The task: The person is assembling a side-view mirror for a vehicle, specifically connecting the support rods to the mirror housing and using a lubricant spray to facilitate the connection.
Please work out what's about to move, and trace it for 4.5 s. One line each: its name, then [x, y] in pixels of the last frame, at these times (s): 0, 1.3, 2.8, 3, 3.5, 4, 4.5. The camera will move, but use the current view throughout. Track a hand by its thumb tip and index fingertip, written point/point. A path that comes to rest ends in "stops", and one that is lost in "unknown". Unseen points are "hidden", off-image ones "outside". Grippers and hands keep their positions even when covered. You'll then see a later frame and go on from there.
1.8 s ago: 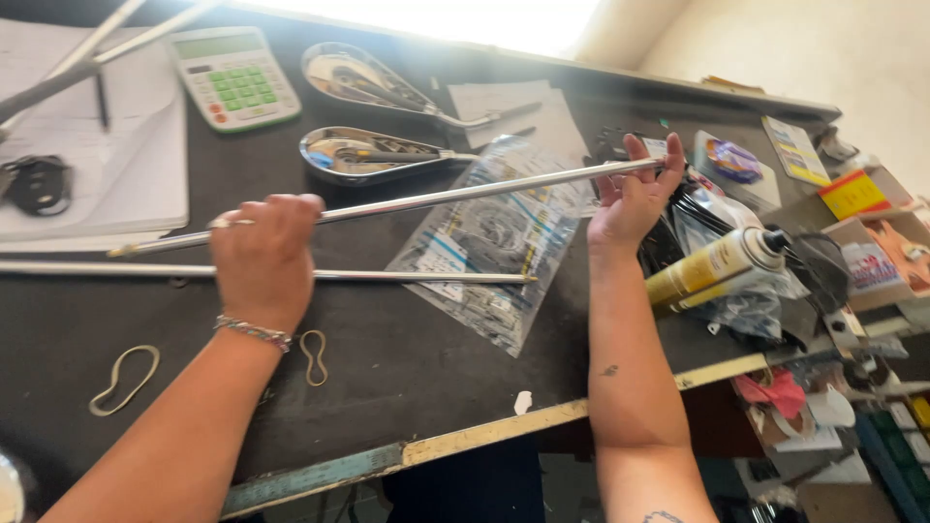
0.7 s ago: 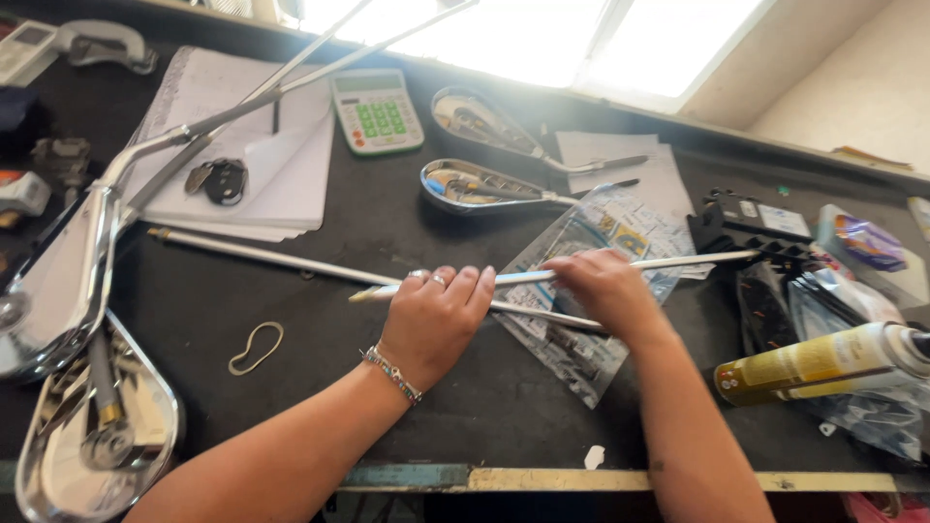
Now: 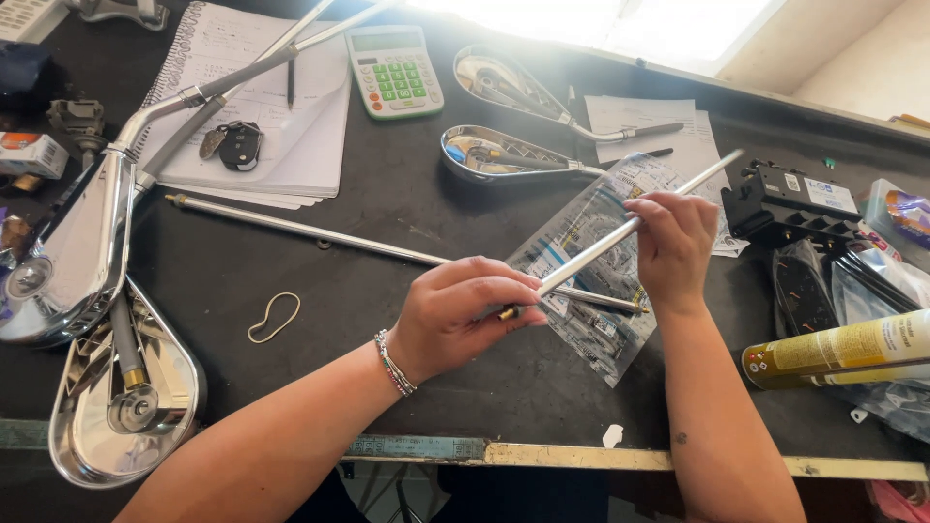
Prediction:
chrome rod with brass tips: [618, 235] [588, 242] [568, 230] [557, 232] [557, 231] [598, 212] [396, 137]
yellow lubricant spray can: [846, 352] [846, 352] [591, 413] [580, 406] [587, 388] [625, 363] [628, 367]
left hand: [543, 315]/[537, 304] [546, 330]/[557, 316] [529, 309]/[544, 280] [527, 297]/[537, 273] [501, 293]/[536, 285] [539, 389]/[544, 395] [495, 257]/[513, 272]
right hand: [635, 210]/[625, 205] [601, 226]/[599, 207] [555, 437]/[576, 338] [543, 425]/[552, 332] [587, 422]/[627, 321] [657, 381]/[707, 286] [654, 382]/[709, 291]

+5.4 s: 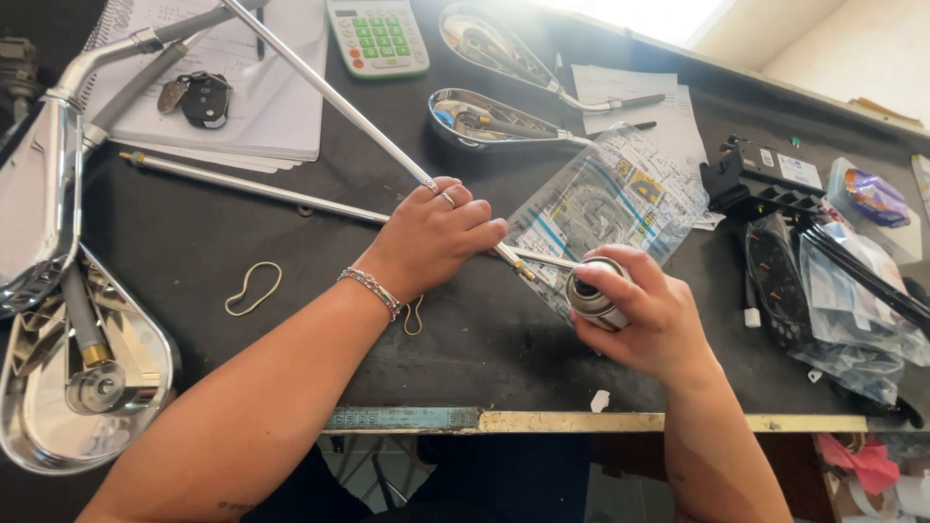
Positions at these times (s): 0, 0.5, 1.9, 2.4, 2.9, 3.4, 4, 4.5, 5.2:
chrome rod with brass tips: [371, 131] [386, 144] [389, 143] [393, 142] [388, 145] [385, 147] [387, 150] [388, 150] [394, 152]
yellow lubricant spray can: [597, 295] [563, 295] [564, 296] [565, 296] [563, 298] [559, 299] [562, 299] [562, 300] [569, 297]
left hand: [499, 234]/[491, 228] [504, 242]/[506, 235] [512, 257]/[503, 240] [511, 258]/[507, 243] [512, 247]/[507, 242] [509, 246]/[506, 245] [511, 251]/[505, 250] [516, 256]/[505, 250] [515, 266]/[505, 250]
right hand: [567, 315]/[579, 274] [546, 317]/[550, 277] [547, 319]/[556, 275] [549, 319]/[557, 275] [549, 319]/[557, 278] [548, 322]/[554, 281] [546, 323]/[553, 281] [549, 322]/[555, 281] [553, 318]/[562, 276]

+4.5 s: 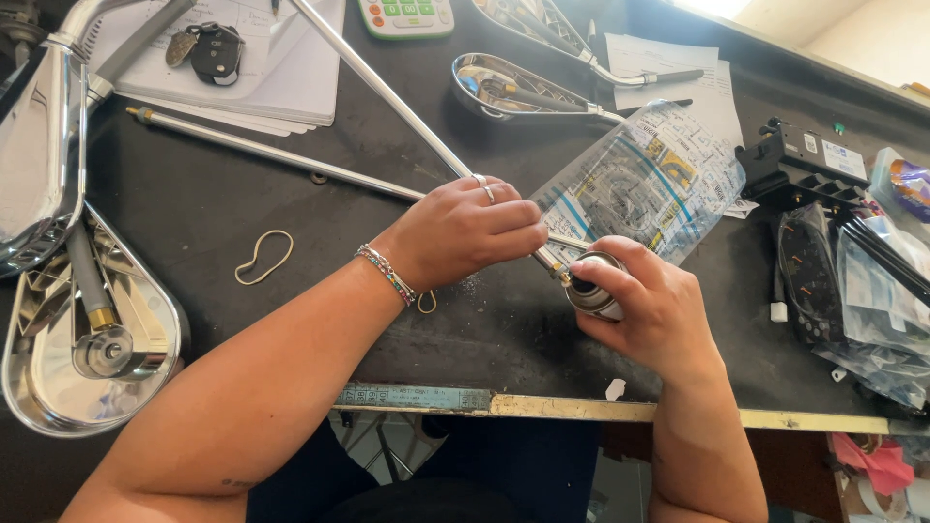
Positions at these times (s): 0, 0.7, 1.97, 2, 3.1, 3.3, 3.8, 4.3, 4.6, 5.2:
chrome rod with brass tips: [410, 116] [417, 119] [379, 84] [376, 82] [382, 84] [386, 85] [388, 92] stops
yellow lubricant spray can: [596, 288] [603, 285] [855, 282] stops
chrome mirror housing with gray hose: [516, 87] [516, 87] [516, 87] [516, 87] [545, 88] [556, 85] [616, 105] [714, 205] [747, 227] [757, 244]
left hand: [542, 237]/[530, 230] [540, 247]/[529, 230] [536, 252]/[527, 225] stops
right hand: [570, 308]/[581, 265] [574, 304]/[588, 261] [619, 179]/[619, 167] [605, 165]/[598, 159] [639, 92]/[653, 76] [670, 70]/[696, 59] [796, 16]/[811, 39] [860, 13]/outside [872, 6]/outside outside

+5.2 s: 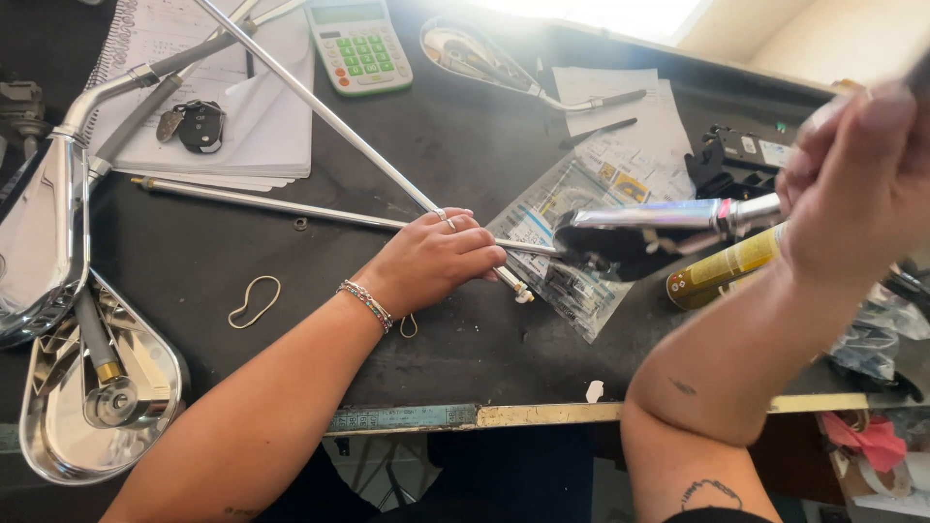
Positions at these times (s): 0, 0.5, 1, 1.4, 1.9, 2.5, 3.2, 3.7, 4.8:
chrome rod with brass tips: [356, 141] [354, 146] [378, 172] [375, 168] [333, 168] [277, 161] [193, 167] [161, 234] [224, 238]
chrome mirror housing with gray hose: [639, 237] [681, 510] outside [799, 515] [785, 424] [772, 336] [765, 334] [750, 347] [710, 300]
left hand: [499, 268]/[494, 260] [505, 272]/[506, 265] [532, 314]/[510, 302] [535, 312]/[512, 301] [535, 294]/[518, 279] [501, 274]/[487, 263] [487, 281]/[459, 277] [435, 271]/[405, 270] [441, 290]/[421, 285]
right hand: [893, 95]/[822, 154] [890, 339]/[849, 303] [599, 393]/[580, 383] [608, 386]/[589, 356] [642, 360]/[640, 312] [590, 310]/[590, 287] [529, 313]/[537, 295] [496, 298]/[500, 281] [496, 311]/[497, 297]

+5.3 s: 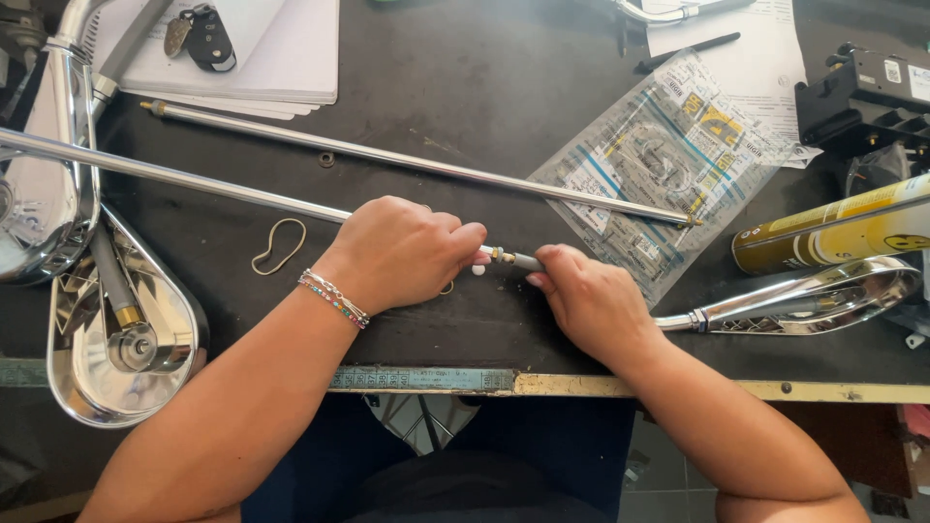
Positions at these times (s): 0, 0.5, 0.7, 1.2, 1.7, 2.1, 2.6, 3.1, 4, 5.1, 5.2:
chrome rod with brass tips: [218, 186] [237, 199] [242, 199] [257, 192] [223, 197] [250, 167] [228, 223] [244, 209] [219, 218] [211, 263] [193, 272]
chrome mirror housing with gray hose: [821, 298] [809, 291] [798, 282] [831, 284] [835, 285] [788, 247] [798, 240] [781, 218] [763, 210] [787, 213] [787, 215]
left hand: [475, 254]/[453, 250] [488, 270]/[463, 263] [495, 275]/[468, 264] [500, 258]/[484, 245] [495, 277]/[464, 263] [502, 276]/[473, 259] [487, 303]/[455, 289] [510, 292]/[481, 276] [498, 288]/[478, 271] [482, 282]/[472, 264] [490, 295]/[474, 278]
right hand: [532, 276]/[540, 258] [530, 288]/[537, 274] [533, 291]/[539, 282] [541, 273]/[550, 258] [541, 292]/[554, 279] [530, 293]/[540, 286] [517, 316]/[532, 305] [540, 307]/[548, 300] [540, 301]/[552, 281] [540, 282]/[542, 263] [542, 282]/[541, 260]

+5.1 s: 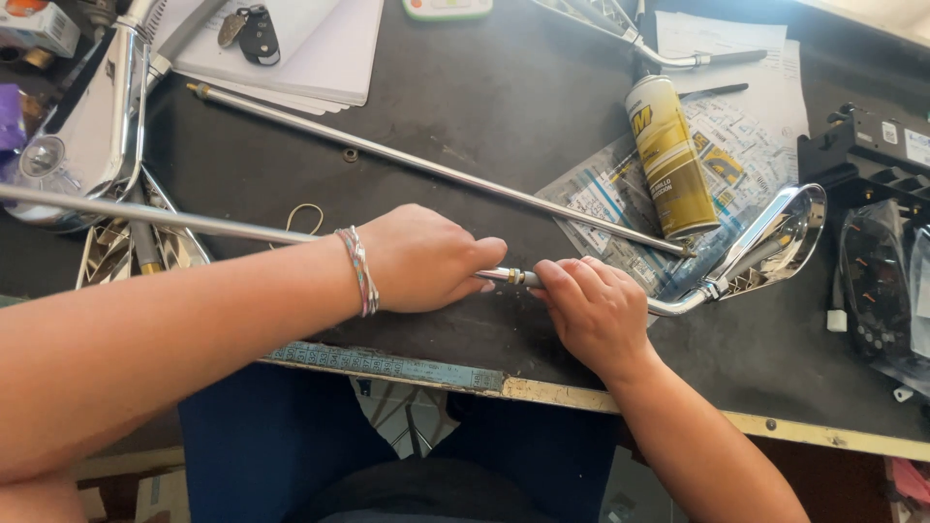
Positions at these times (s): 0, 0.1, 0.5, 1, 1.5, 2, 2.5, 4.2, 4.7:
chrome rod with brass tips: [232, 230] [215, 235] [188, 250] [249, 219] [259, 218] [277, 179] [302, 123] outside hidden
chrome mirror housing with gray hose: [772, 241] [772, 242] [762, 242] [737, 216] [733, 215] [737, 220] [756, 217] hidden hidden
left hand: [482, 281]/[474, 263] [487, 292]/[474, 277] [495, 271]/[464, 292] [478, 296]/[470, 276] [485, 315]/[468, 297] [486, 304]/[475, 285] [497, 248]/[501, 242] [710, 41]/[747, 17] unknown
right hand: [536, 287]/[540, 269] [538, 287]/[539, 265] [543, 289]/[552, 272] [518, 314]/[529, 304] [517, 326]/[531, 317] [517, 322]/[534, 311] [537, 285]/[549, 270] unknown

